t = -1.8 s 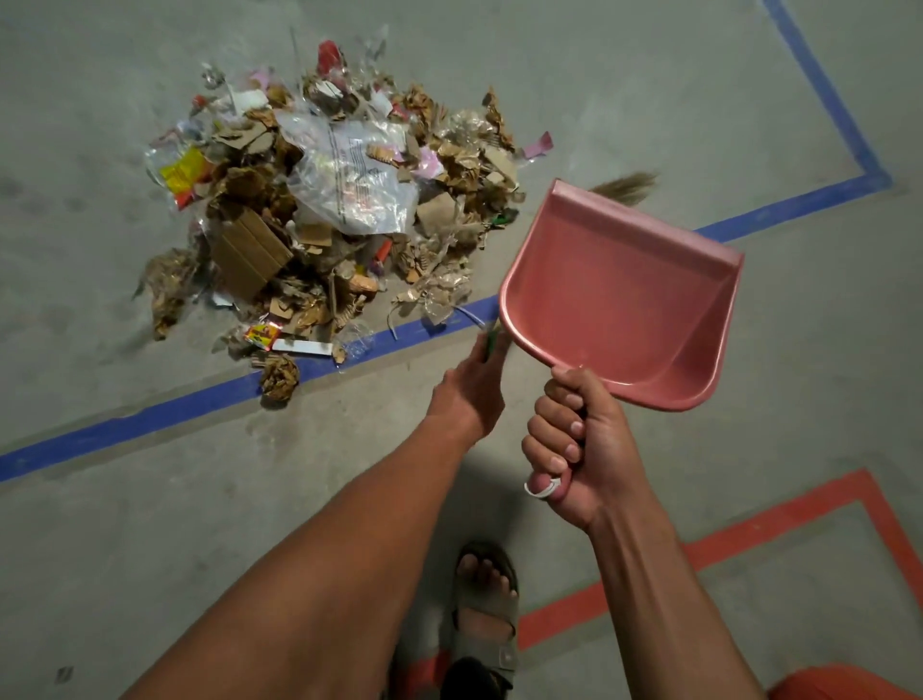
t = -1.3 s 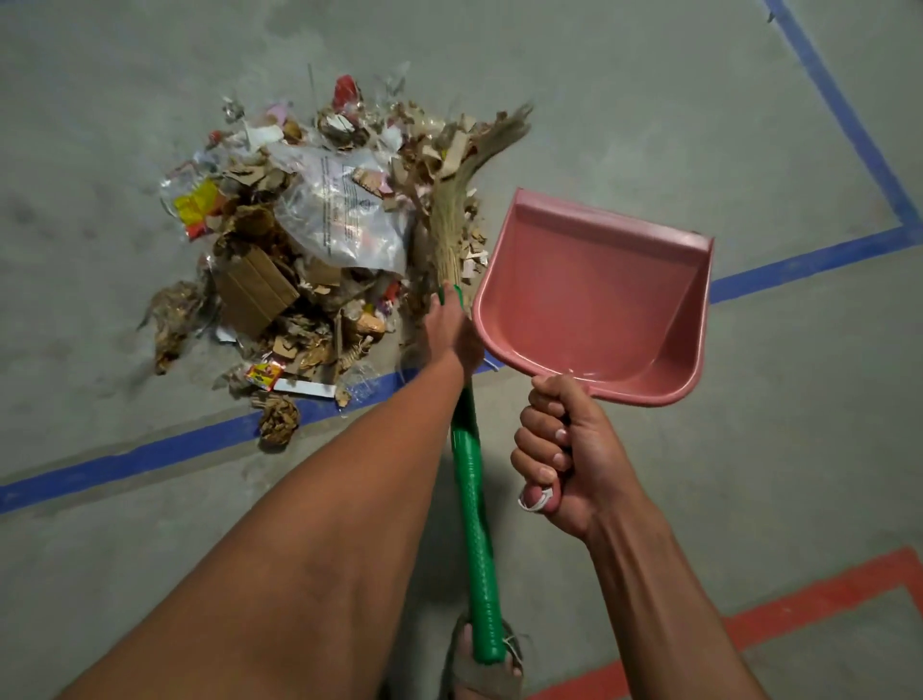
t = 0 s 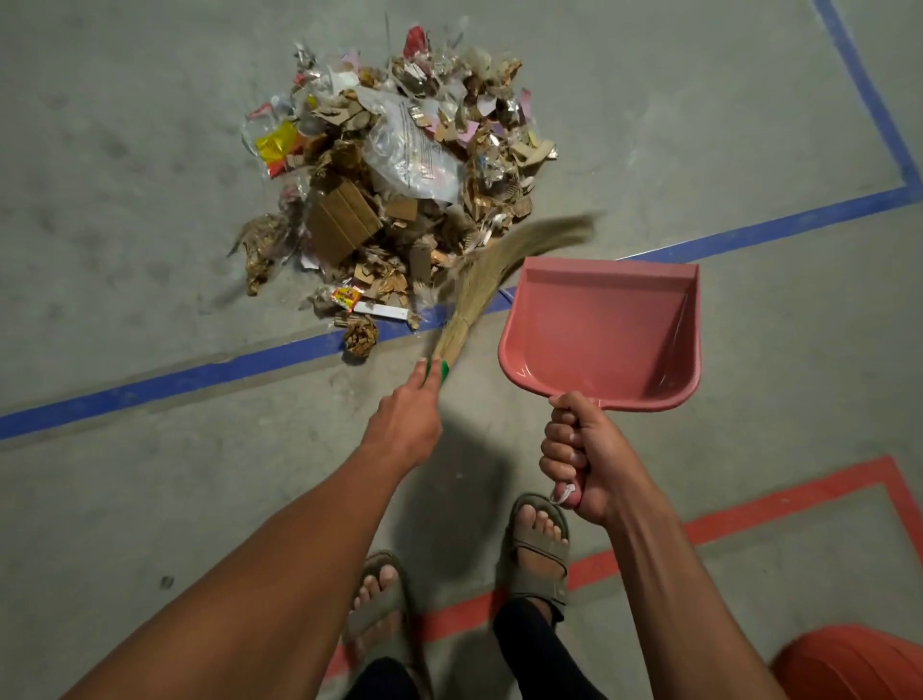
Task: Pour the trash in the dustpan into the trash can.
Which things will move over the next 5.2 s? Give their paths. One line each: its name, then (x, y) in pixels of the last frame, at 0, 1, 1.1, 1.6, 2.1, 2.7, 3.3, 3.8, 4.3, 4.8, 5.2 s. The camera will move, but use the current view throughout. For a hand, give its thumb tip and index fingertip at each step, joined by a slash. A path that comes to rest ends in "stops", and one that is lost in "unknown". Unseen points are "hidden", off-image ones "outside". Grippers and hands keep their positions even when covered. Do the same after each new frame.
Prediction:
pink plastic dustpan: (601, 339) (345, 383) (347, 366) (362, 310) (369, 298) (369, 306) (357, 282) (423, 272) (545, 319) (872, 546) outside
straw broom with green handle: (457, 335) (306, 224) (308, 226) (295, 190) (302, 232) (301, 257) (263, 218) (311, 185) (427, 238) (757, 422) outside
pile of cardboard and plastic scraps: (397, 188) (310, 159) (317, 161) (323, 124) (295, 114) (288, 124) outside (398, 184) stops
translucent printed plastic bag: (414, 152) (414, 152) (414, 152) (409, 148) (432, 163) (440, 171) (444, 185) (420, 172) stops
square brown cardboard piece: (342, 222) (342, 222) (342, 222) (337, 204) (351, 226) (356, 257) (352, 235) (432, 214) (535, 283) (867, 495) outside
left hand: (424, 402)/(434, 354) (292, 268)/(285, 225) (296, 269)/(288, 229) (287, 230)/(278, 191) (286, 285)/(279, 243) (292, 311)/(282, 274) (242, 305)/(236, 248) (241, 287)/(261, 221) (319, 328)/(364, 252) (579, 481)/(691, 427) outside
right hand: (551, 404)/(582, 420) (321, 436)/(332, 434) (324, 415)/(334, 414) (332, 336)/(343, 337) (336, 318)/(347, 319) (333, 326)/(346, 326) (315, 307)/(327, 312) (370, 299)/(385, 307) (470, 324)/(488, 349) (743, 505)/(782, 560) outside

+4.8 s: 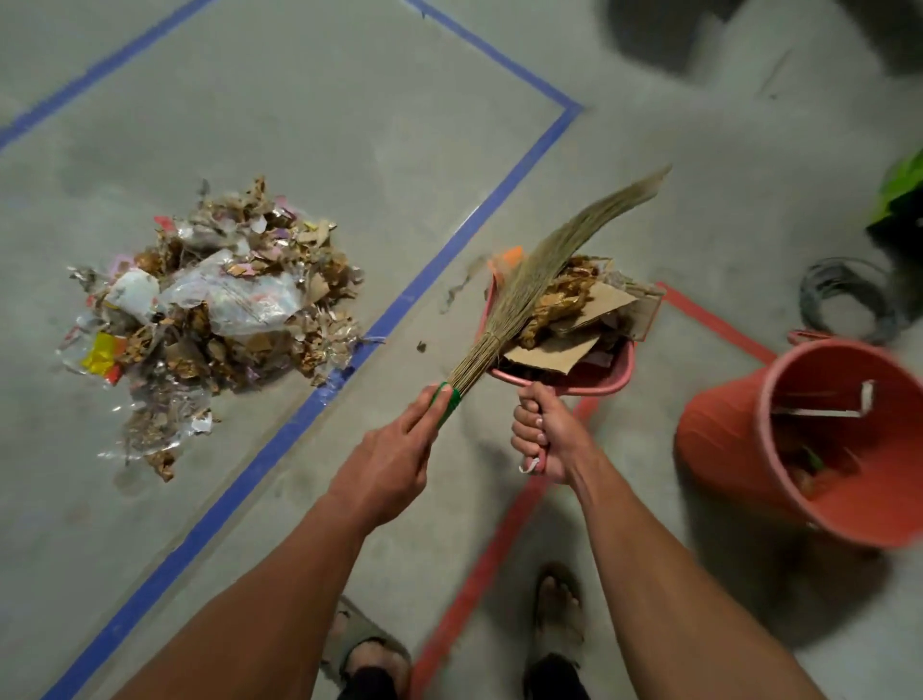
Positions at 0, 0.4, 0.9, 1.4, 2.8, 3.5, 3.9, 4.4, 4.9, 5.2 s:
pink plastic dustpan: (570, 375) (876, 442) outside outside outside (612, 272) (517, 299) (462, 330) (396, 327) (404, 340)
straw broom with green handle: (479, 358) (769, 388) outside (899, 482) (857, 395) (481, 302) (425, 354) (374, 388) (324, 376) (349, 405)
square brown cardboard piece: (554, 354) (900, 409) outside outside hidden (863, 391) hidden hidden hidden hidden
left hand: (424, 444)/(448, 383) (665, 465)/(729, 408) outside (821, 514)/(871, 481) (795, 451)/(823, 402) (451, 373)/(454, 326) (411, 415)/(406, 381) (359, 438)/(358, 405) (329, 423)/(315, 398) (347, 459)/(336, 430)
right hand: (517, 394)/(538, 410) (785, 438)/(819, 469) outside (905, 531)/outside outside (571, 351)/(588, 352) (487, 365)/(500, 369) (447, 380)/(459, 380) (394, 386)/(407, 384) (403, 397)/(414, 395)

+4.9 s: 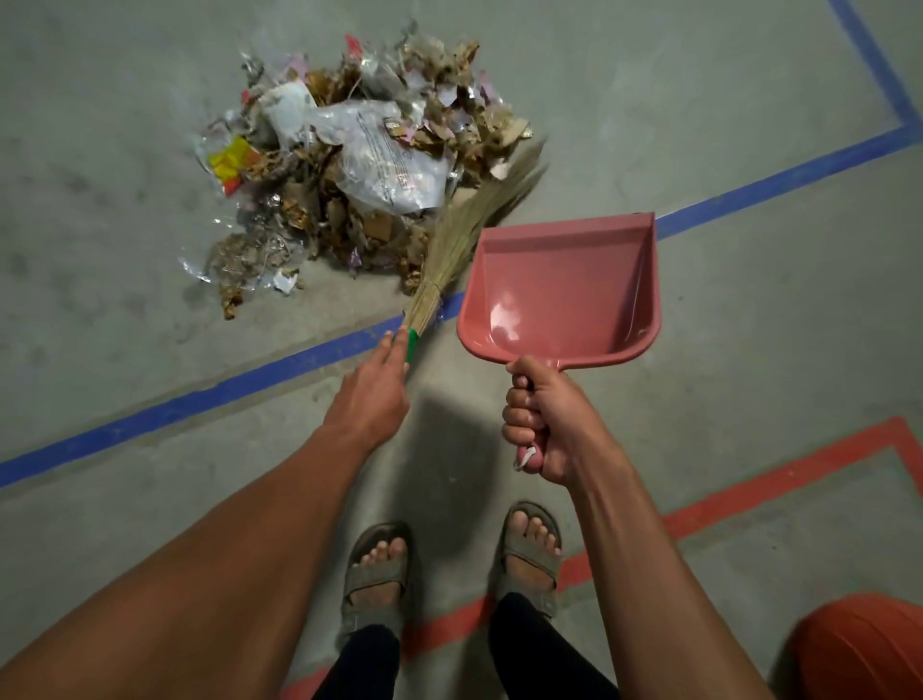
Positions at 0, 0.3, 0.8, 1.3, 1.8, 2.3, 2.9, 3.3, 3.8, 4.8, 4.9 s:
pink plastic dustpan: (560, 296) (560, 320) (506, 344) (394, 359) (376, 325) (401, 260) (431, 235) (449, 201) (443, 212) outside outside
straw broom with green handle: (424, 306) (433, 357) (347, 348) (251, 276) (265, 190) (334, 160) (373, 206) (369, 201) (348, 203) (740, 348) (895, 465)
pile of cardboard and plastic scraps: (361, 173) (353, 179) (328, 181) (263, 161) (272, 132) (333, 132) (339, 118) (320, 79) (282, 69) (394, 180) (394, 180)
translucent printed plastic bag: (387, 162) (387, 162) (387, 162) (388, 146) (400, 164) (412, 180) (423, 222) (411, 219) (414, 205) (728, 276) (821, 346)
left hand: (401, 366)/(400, 327) (398, 421)/(403, 378) (316, 410)/(317, 365) (219, 345)/(222, 298) (242, 256)/(241, 212) (322, 210)/(318, 176) (346, 256)/(348, 222) (332, 254)/(341, 215) (303, 261)/(318, 215) (523, 414)/(655, 329) (646, 504)/(806, 440)
right hand: (509, 374)/(530, 384) (512, 394)/(532, 404) (465, 421)/(481, 429) (370, 435)/(384, 441) (362, 374)/(369, 369) (388, 299)/(399, 292) (393, 272)/(406, 264) (397, 243)/(412, 236) (375, 264)/(392, 262) (666, 472)/(720, 543) (770, 563)/(842, 654)

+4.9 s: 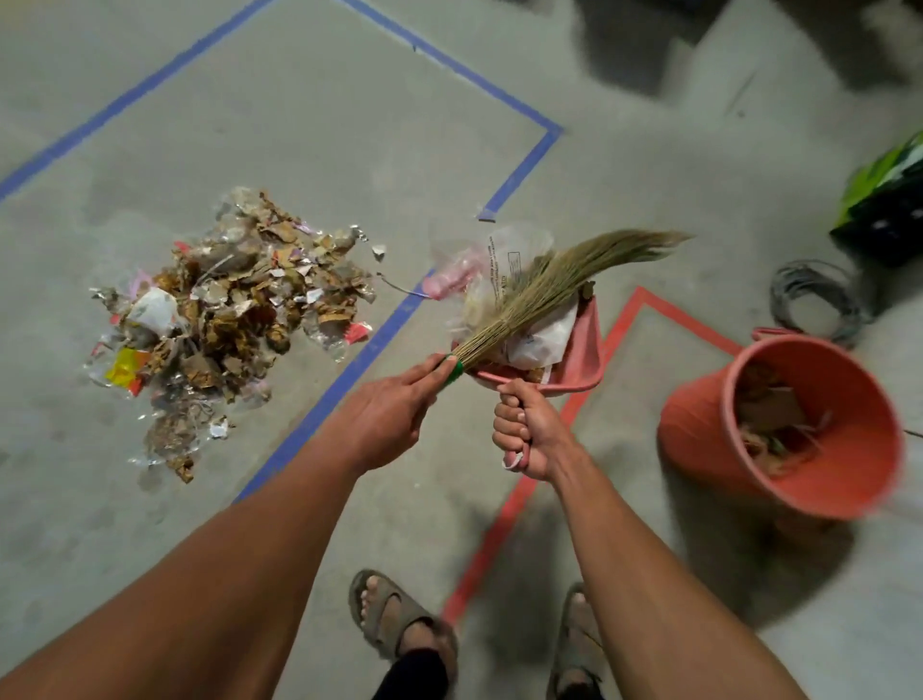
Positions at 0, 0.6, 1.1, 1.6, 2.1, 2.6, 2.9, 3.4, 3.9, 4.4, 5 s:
pink plastic dustpan: (567, 358) outside outside outside outside (806, 407) (806, 411) (841, 421) (809, 425) outside (716, 243)
straw broom with green handle: (482, 341) (862, 440) (854, 460) (880, 420) (847, 354) (728, 328) (716, 345) (748, 329) (725, 360) (736, 307) (579, 275)
translucent printed plastic bag: (512, 296) (885, 394) (867, 428) (886, 418) (885, 407) (849, 418) (831, 424) (804, 432) (764, 419) (865, 395) hidden
left hand: (431, 395)/(456, 348) (782, 465)/(831, 436) (800, 478)/(828, 455) (829, 443)/(851, 415) (799, 386)/(815, 356) (693, 354)/(702, 332) (685, 373)/(691, 351) (728, 363)/(725, 338) (705, 394)/(703, 369) (715, 345)/(710, 317) (563, 312)/(557, 286)
right hand: (497, 392)/(517, 404) (834, 488)/(869, 511) (846, 483)/(881, 501) (904, 511)/outside outside (790, 451)/(807, 456) (801, 465)/(815, 472) (864, 458)/(867, 455) (823, 461)/(822, 451) outside (691, 306)/(710, 301)

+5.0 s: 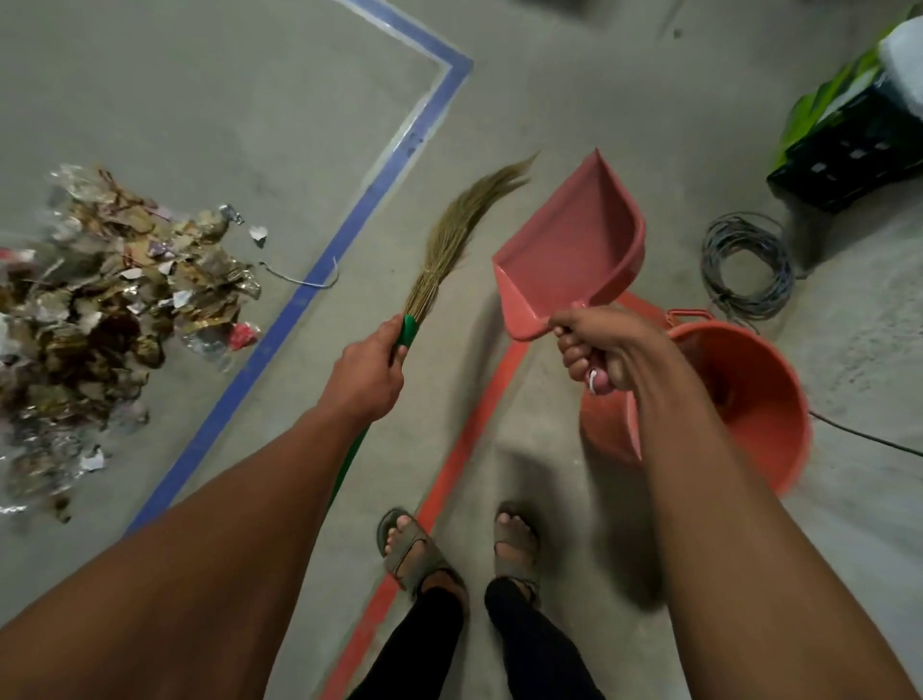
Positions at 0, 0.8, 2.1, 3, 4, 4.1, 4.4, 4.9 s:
pink plastic dustpan: (571, 253) (310, 219) (219, 241) (195, 299) (70, 415) (61, 424) (38, 431) (49, 421)
straw broom with green handle: (423, 293) (291, 299) (237, 332) (197, 398) (27, 563) (25, 581) (71, 542) (52, 484)
pile of cardboard and plastic scraps: (108, 318) (108, 318) (108, 318) (56, 333) outside outside outside outside
left hand: (402, 344)/(399, 308) (292, 337)/(285, 314) (249, 375)/(240, 356) (218, 448)/(200, 428) (85, 587)/(43, 588) (77, 597)/(40, 602) (107, 555)/(88, 554) (96, 521)/(64, 506)
right hand: (549, 328)/(564, 328) (304, 275)/(314, 276) (230, 298)/(242, 298) (217, 357)/(228, 354) (119, 464)/(125, 456) (109, 470)/(115, 463) (89, 469)/(92, 460) (95, 463)/(98, 455)

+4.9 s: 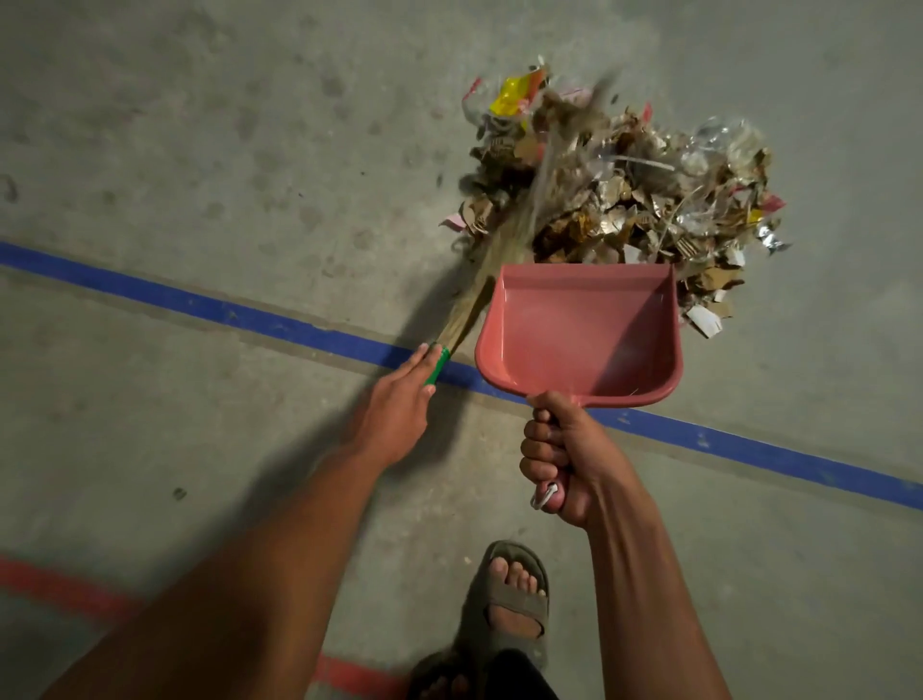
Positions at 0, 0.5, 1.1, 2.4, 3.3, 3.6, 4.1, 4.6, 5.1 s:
pink plastic dustpan: (581, 338) (518, 289) (438, 254) (560, 203) (551, 370) (549, 367) (538, 375) (543, 370) (544, 356)
straw broom with green handle: (459, 320) (317, 250) (349, 236) (500, 130) (508, 199) (530, 163) (539, 157) (542, 177) (552, 171)
pile of cardboard and plastic scraps: (620, 195) (585, 160) (529, 129) (635, 126) (610, 168) (626, 171) (632, 199) (626, 195) (625, 198)
left hand: (425, 385)/(435, 341) (306, 315)/(293, 275) (310, 291)/(322, 256) (447, 180)/(471, 142) (432, 239)/(470, 198) (459, 210)/(486, 162) (502, 191)/(515, 151) (507, 210)/(520, 171) (518, 203)/(533, 166)
right hand: (529, 403)/(551, 416) (473, 362)/(491, 373) (394, 328)/(405, 336) (501, 250)/(518, 255) (481, 416)/(498, 430) (491, 411)/(511, 423) (499, 411)/(518, 418) (504, 415)/(522, 428) (504, 393)/(520, 400)

